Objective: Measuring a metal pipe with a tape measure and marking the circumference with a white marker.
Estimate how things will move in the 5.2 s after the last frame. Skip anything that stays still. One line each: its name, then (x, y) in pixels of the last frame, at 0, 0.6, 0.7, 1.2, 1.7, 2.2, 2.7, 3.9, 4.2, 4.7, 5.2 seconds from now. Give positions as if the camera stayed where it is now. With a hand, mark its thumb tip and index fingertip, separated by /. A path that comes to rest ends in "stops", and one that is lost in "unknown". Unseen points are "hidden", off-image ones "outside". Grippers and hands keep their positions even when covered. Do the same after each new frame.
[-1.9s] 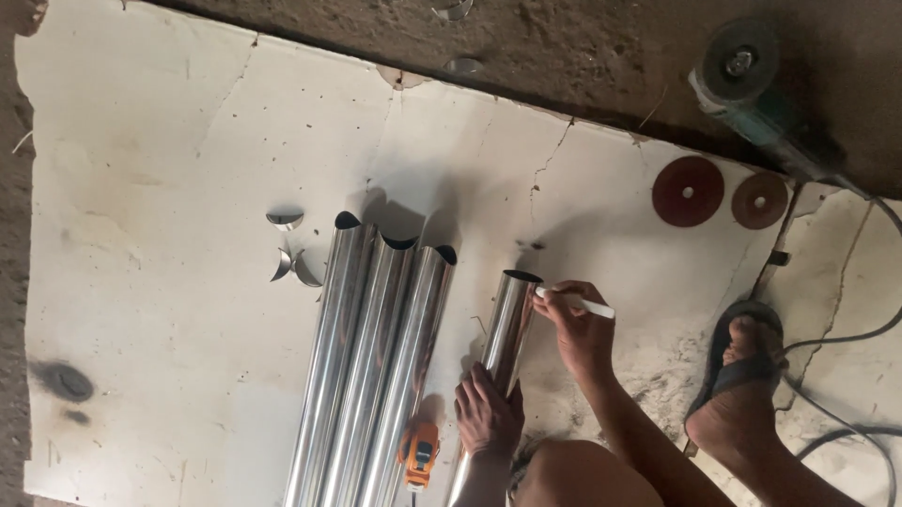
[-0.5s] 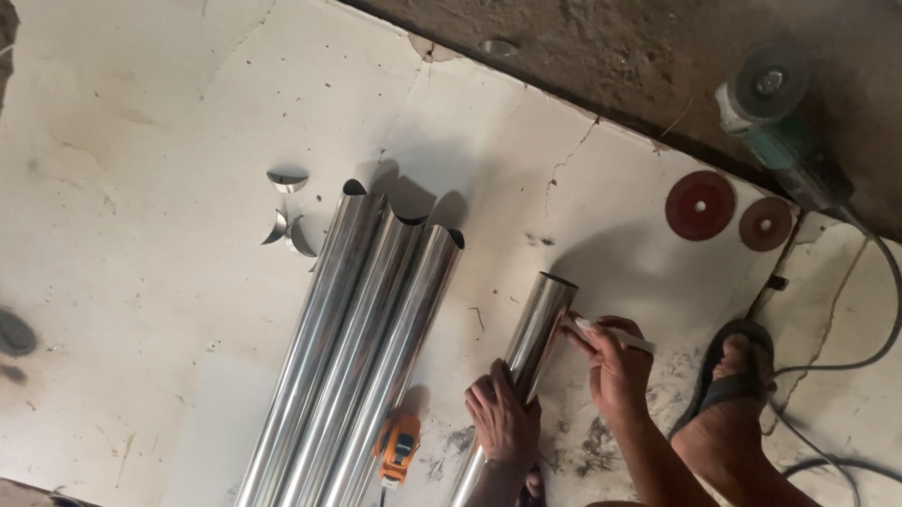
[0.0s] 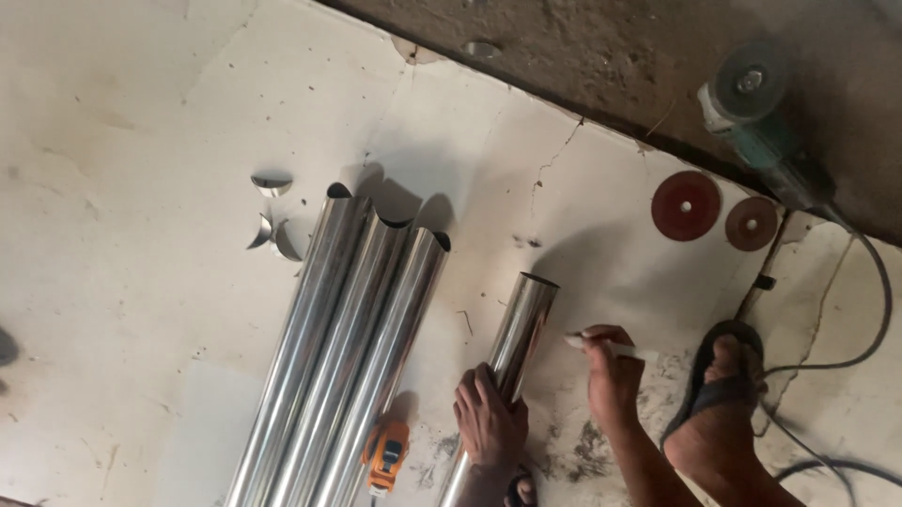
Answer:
shiny steel pipe with a flat-cut end: (510, 356) (489, 347) (488, 345) (488, 346) (486, 347) (487, 346) (487, 346) (513, 351) stops
white marker: (607, 348) (592, 325) (591, 318) (572, 300) (565, 296) (544, 333) (540, 327) (548, 337) (544, 339) (605, 318) (599, 306)
left hand: (516, 403)/(481, 365) (501, 387)/(463, 359) (490, 384)/(460, 359) (492, 379)/(459, 357) (490, 379)/(457, 358) (489, 378)/(456, 357) (490, 377)/(458, 358) (536, 373)/(491, 356) (537, 373)/(490, 356) (523, 384)/(492, 357) (522, 388)/(493, 357)
right hand: (587, 338)/(585, 341) (565, 319)/(559, 319) (566, 310)/(563, 306) (542, 292)/(542, 287) (537, 290)/(536, 285) (520, 338)/(515, 337) (526, 330)/(531, 281) (530, 344)/(555, 290) (533, 346)/(552, 293) (572, 306)/(572, 298) (568, 295)/(568, 295)

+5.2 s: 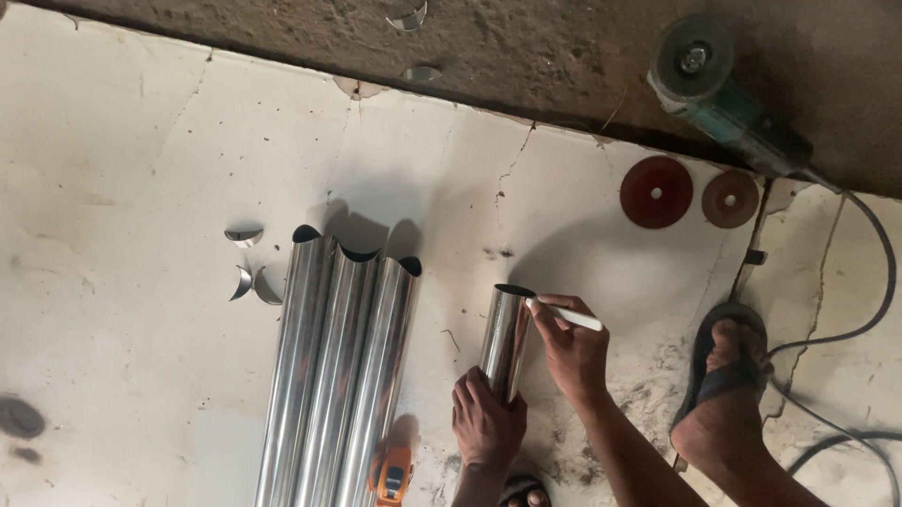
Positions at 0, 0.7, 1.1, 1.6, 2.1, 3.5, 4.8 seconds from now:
shiny steel pipe with a flat-cut end: (502, 366) (502, 365) (502, 365) (501, 366) (499, 365) (469, 363) (498, 371)
white marker: (567, 314) (565, 312) (563, 313) (559, 311) (565, 345) (599, 323) (601, 326)
left hand: (515, 400)/(481, 372) (513, 398)/(479, 371) (511, 400)/(481, 375) (511, 399)/(478, 371) (509, 397)/(477, 372) (489, 402)/(442, 378) (509, 414)/(482, 378)
right hand: (534, 307)/(536, 305) (533, 306)/(534, 304) (531, 307)/(533, 303) (529, 306)/(531, 304) (536, 358)/(538, 362) (572, 325)/(571, 324) (571, 327)/(573, 329)

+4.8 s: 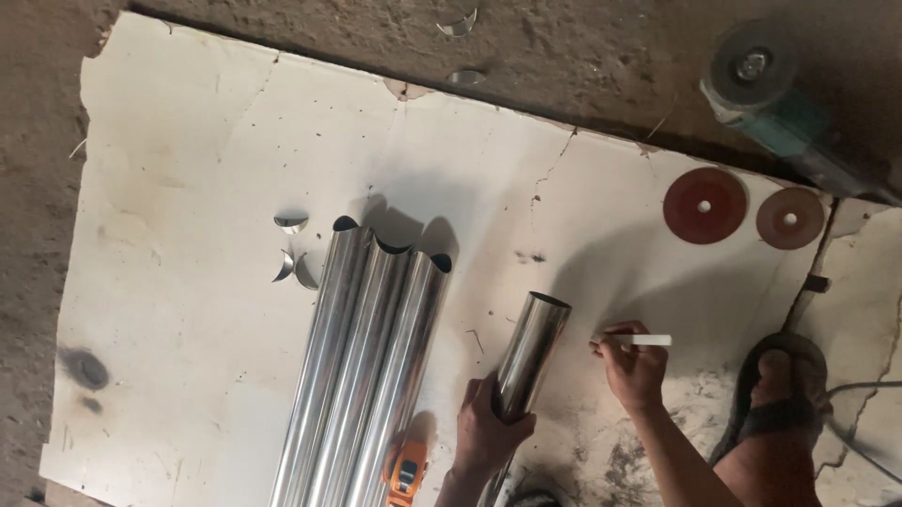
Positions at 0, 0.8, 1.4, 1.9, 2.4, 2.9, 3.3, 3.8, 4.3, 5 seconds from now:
white marker: (633, 339) (572, 350) (544, 351) (548, 345) (551, 386) (538, 350) (524, 379) (542, 376) (589, 361) (626, 344)
left hand: (528, 420)/(504, 380) (535, 414)/(508, 382) (537, 415)/(510, 385) (537, 416)/(510, 386) (544, 401)/(495, 368) (529, 401)/(496, 362) (515, 403)/(489, 363) (530, 401)/(491, 384) (543, 400)/(495, 379) (537, 404)/(500, 368)
right hand: (601, 337)/(603, 340) (568, 370)/(561, 305) (548, 380)/(545, 314) (552, 367)/(549, 306) (538, 403)/(547, 336) (522, 370)/(542, 306) (513, 404)/(525, 337) (530, 385)/(531, 328) (571, 374)/(574, 317) (589, 341)/(583, 360)

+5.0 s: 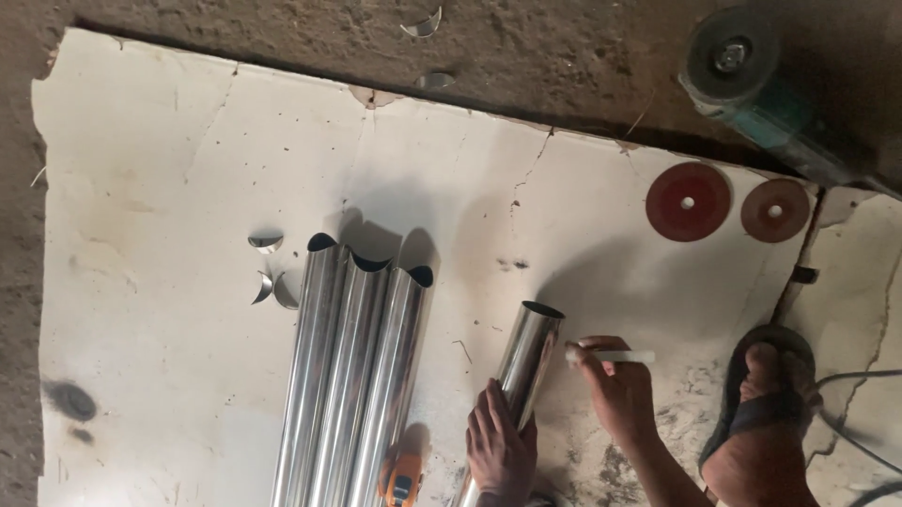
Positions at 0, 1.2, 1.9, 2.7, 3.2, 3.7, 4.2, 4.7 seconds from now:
white marker: (613, 355) (592, 337) (607, 358) (629, 341) (621, 345) (614, 343) (601, 337) (621, 336)
left hand: (528, 414)/(489, 382) (527, 415)/(488, 383) (515, 421)/(477, 375) (534, 418)/(502, 389) stops
right hand: (576, 355)/(572, 372) (560, 326)/(558, 322) (579, 360)/(574, 378) (595, 336)/(592, 333) (586, 337)/(583, 332) (577, 336)/(575, 330) (572, 331)/(572, 326) (579, 332)/(578, 331)

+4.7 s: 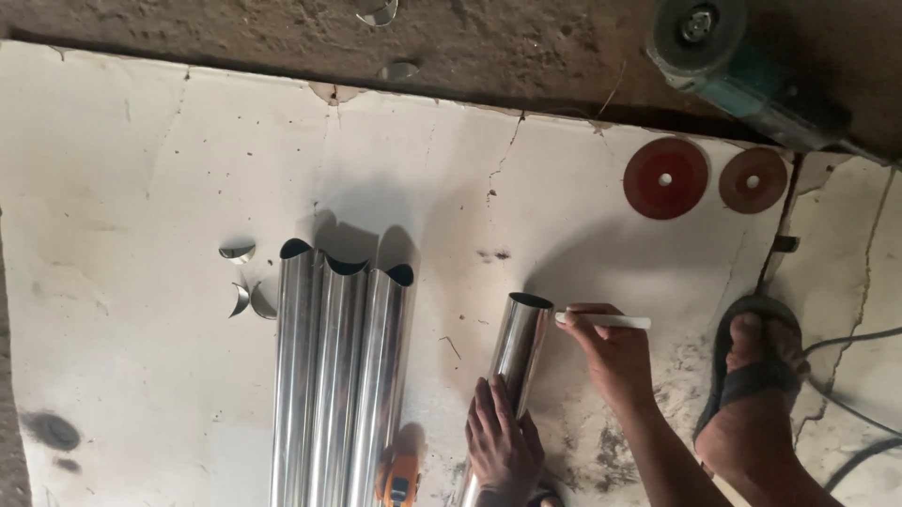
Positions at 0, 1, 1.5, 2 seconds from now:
shiny steel pipe with a flat-cut end: (513, 373) (496, 368) (496, 391) (498, 403)
white marker: (605, 320) (631, 145) (523, 271) (524, 278)
left hand: (521, 412)/(492, 380) (514, 410)/(472, 373) (517, 438)/(467, 400) (512, 444)/(469, 418)
right hand: (562, 319)/(561, 317) (609, 161)/(586, 170) (524, 305)/(525, 289) (522, 307)/(529, 304)

